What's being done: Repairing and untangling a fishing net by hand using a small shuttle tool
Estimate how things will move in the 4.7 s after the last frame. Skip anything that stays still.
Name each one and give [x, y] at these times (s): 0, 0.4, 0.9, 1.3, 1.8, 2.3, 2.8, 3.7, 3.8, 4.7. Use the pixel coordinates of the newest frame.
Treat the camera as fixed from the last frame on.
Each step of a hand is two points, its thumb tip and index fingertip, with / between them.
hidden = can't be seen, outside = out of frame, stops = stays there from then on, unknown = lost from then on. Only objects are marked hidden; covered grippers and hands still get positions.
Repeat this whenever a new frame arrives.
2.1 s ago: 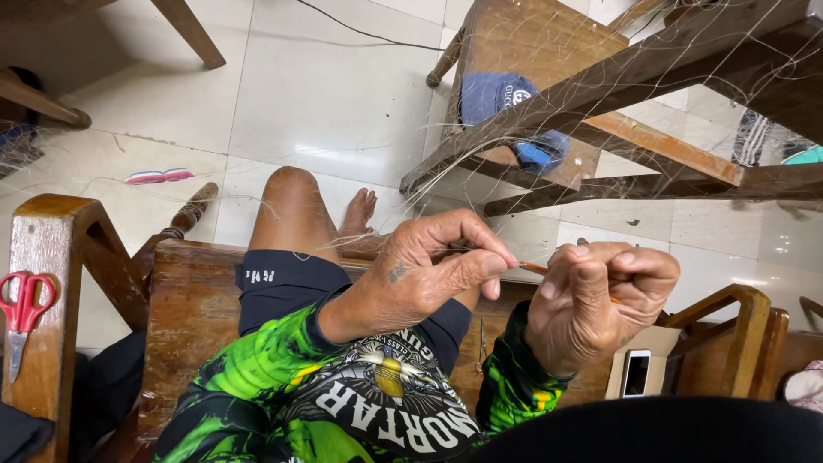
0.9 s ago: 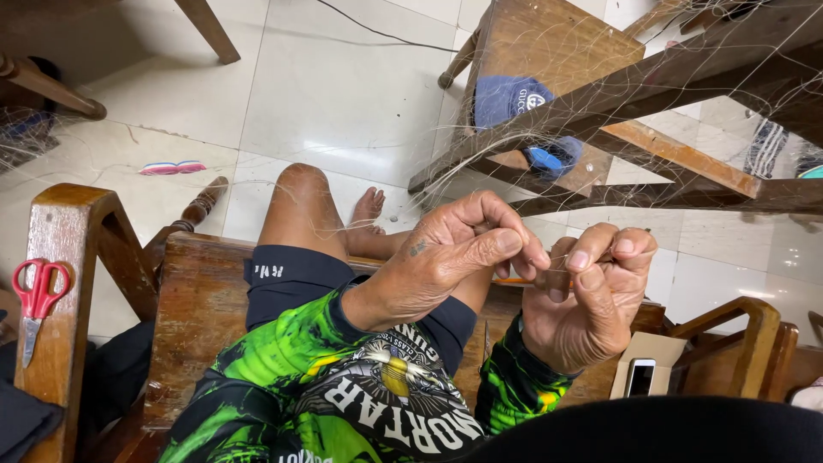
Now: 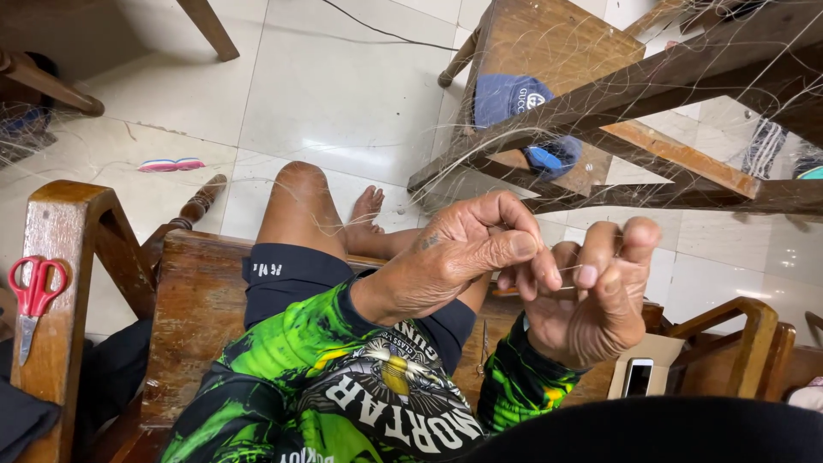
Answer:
left hand: [533, 243]/[533, 253] [523, 232]/[517, 244] [516, 243]/[529, 252] [490, 229]/[521, 259] [487, 232]/[502, 263] [485, 247]/[491, 277] [486, 249]/[490, 274] [514, 312]/[509, 287] [510, 302]/[502, 287] [501, 256]/[485, 247]
right hand: [609, 275]/[633, 239] [613, 273]/[638, 225] [620, 291]/[638, 242] [606, 284]/[623, 234] [624, 287]/[634, 237] [626, 291]/[639, 233] [611, 287]/[631, 232] [608, 288]/[634, 225] [608, 290]/[634, 227] [607, 280]/[629, 224]

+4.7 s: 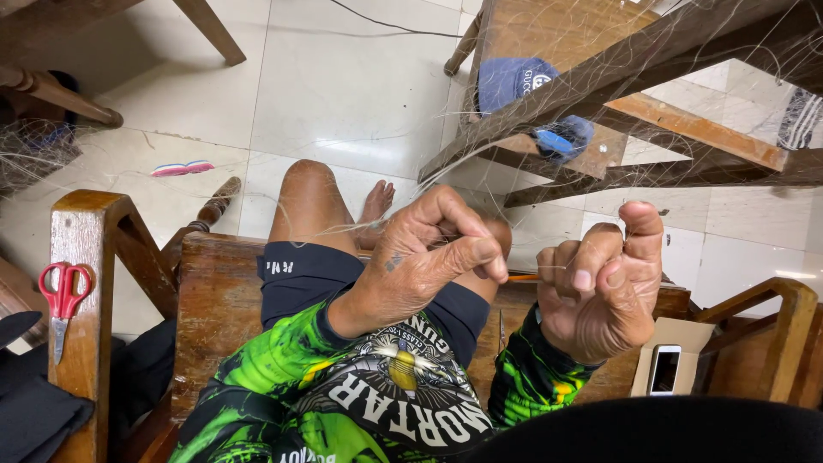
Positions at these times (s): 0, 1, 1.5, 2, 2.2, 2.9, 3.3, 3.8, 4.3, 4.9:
clear nylon fishing net: [550, 152] [555, 149] [536, 144] [515, 143] [514, 144] [515, 150] [513, 150] [509, 149] [511, 151] [518, 148]
small orange netting shuttle: [523, 278] hidden hidden hidden hidden hidden hidden hidden [533, 329] hidden
left hand: [491, 249]/[475, 241] [533, 260]/[539, 260] [492, 215]/[527, 209] [454, 204]/[493, 180] [454, 210]/[493, 197] [486, 288]/[505, 263] [478, 250]/[481, 252] [473, 244]/[477, 246] [466, 236]/[464, 242] [489, 262]/[507, 251]
right hand: [610, 270]/[631, 209] [594, 275]/[659, 206] [542, 302]/[551, 259] [506, 298]/[502, 292] [510, 299]/[506, 291] [518, 293]/[517, 287] [523, 295]/[519, 291] [521, 288]/[519, 283] [578, 266]/[586, 234] [533, 309]/[551, 250]

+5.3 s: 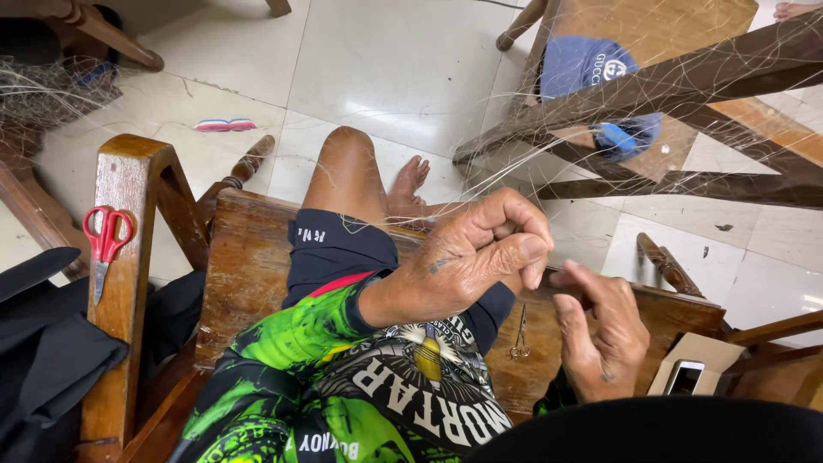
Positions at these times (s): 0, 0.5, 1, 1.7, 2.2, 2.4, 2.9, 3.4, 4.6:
left hand: [536, 245]/[544, 248] [530, 244]/[536, 246] [549, 250]/[551, 259] [546, 245]/[551, 250] [547, 248]/[547, 258] [540, 250]/[534, 266] [539, 280]/[546, 288] [534, 266]/[539, 270] [526, 279]/[528, 279]
right hand: [560, 297]/[569, 264] [608, 306]/[603, 278] [586, 281]/[584, 279] [628, 297]/[613, 299] [626, 307]/[627, 303] [613, 292]/[614, 289] [620, 289]/[618, 282] [619, 289]/[609, 281] [578, 297]/[571, 289]

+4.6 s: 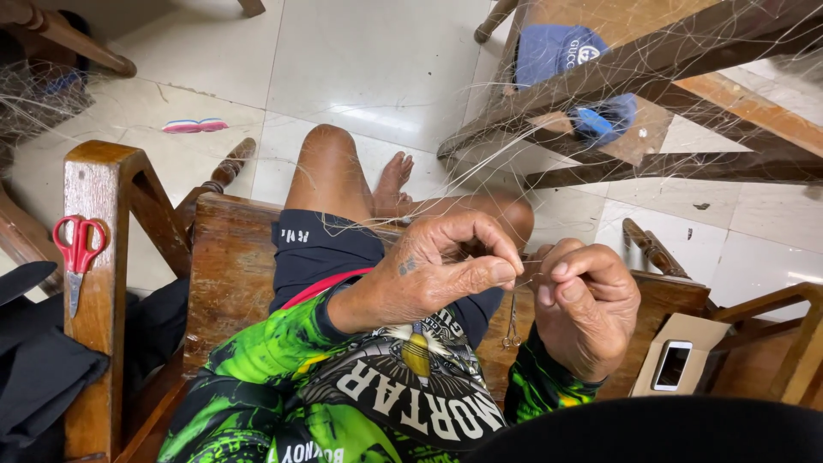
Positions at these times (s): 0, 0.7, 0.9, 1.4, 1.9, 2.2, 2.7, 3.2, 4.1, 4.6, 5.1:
clear nylon fishing net: [572, 136] [578, 138] [584, 139] [599, 142] [606, 140] [608, 140] [607, 138] [620, 145] stops
left hand: [512, 270]/[514, 270] [511, 265]/[511, 266] [518, 266]/[525, 263] [570, 247]/[576, 249] [552, 236]/[561, 236] [574, 236]/[578, 238] [546, 229]/[548, 239] [568, 259]/[568, 255] [547, 247]/[546, 253] stops
right hand: [565, 285]/[557, 277] [559, 287]/[550, 277] [554, 287]/[547, 281] [551, 286]/[545, 280] [544, 289]/[537, 286] [539, 280]/[532, 279] [537, 265]/[532, 261] [637, 230]/[604, 212] [607, 261]/[594, 260] [633, 277]/[586, 209] [592, 241]/[581, 242]

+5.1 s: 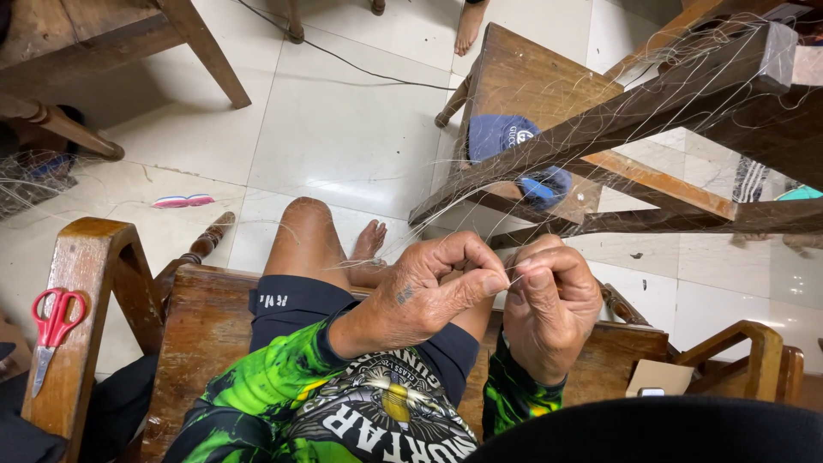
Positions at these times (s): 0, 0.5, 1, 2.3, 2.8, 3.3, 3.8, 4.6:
small orange netting shuttle: [526, 282] [515, 280] [505, 278] hidden [566, 321] [561, 314] [554, 312] [544, 309]
left hand: [499, 277]/[501, 285] [487, 266]/[487, 274] [490, 266]/[486, 276] [499, 312]/[496, 321] [520, 318]/[524, 314] [511, 310]/[512, 309] [514, 322]/[522, 321] [498, 305]/[501, 302]
right hand: [532, 269]/[525, 271] [520, 290]/[509, 295] [586, 259]/[568, 268] [594, 325]/[594, 330] [585, 316]/[574, 320] [579, 306]/[570, 309] [572, 301]/[566, 301] [575, 298]/[567, 295]

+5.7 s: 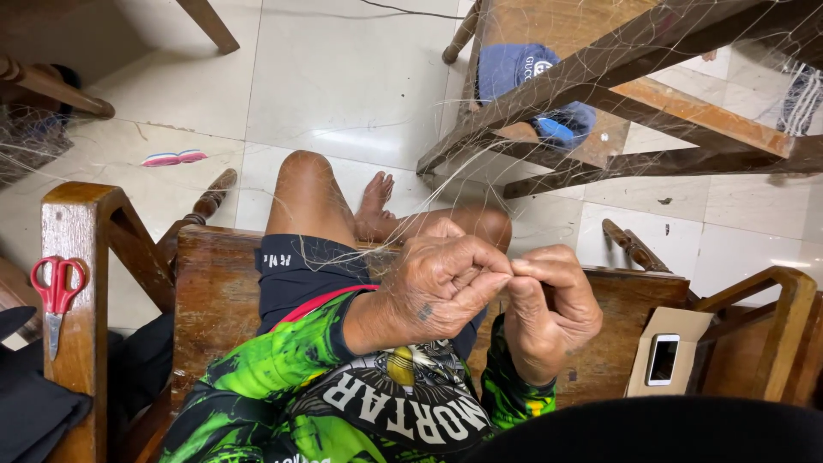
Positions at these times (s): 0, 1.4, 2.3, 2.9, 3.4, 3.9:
clear nylon fishing net: [548, 149] [502, 148] [499, 152] [513, 148] [517, 148] [520, 150]
small orange netting shuttle: hidden hidden [468, 289] [536, 295] [539, 296] [542, 298]
left hand: [509, 273]/[508, 271] [470, 236]/[492, 243] [461, 229]/[495, 252] [491, 248]/[522, 245] [512, 276]/[511, 280] [506, 271]/[517, 274]
right hand: [515, 277]/[518, 269] [518, 283]/[508, 288] [551, 309]/[544, 288] [551, 312]/[536, 279] [542, 309]/[528, 273] [560, 314]/[539, 270]

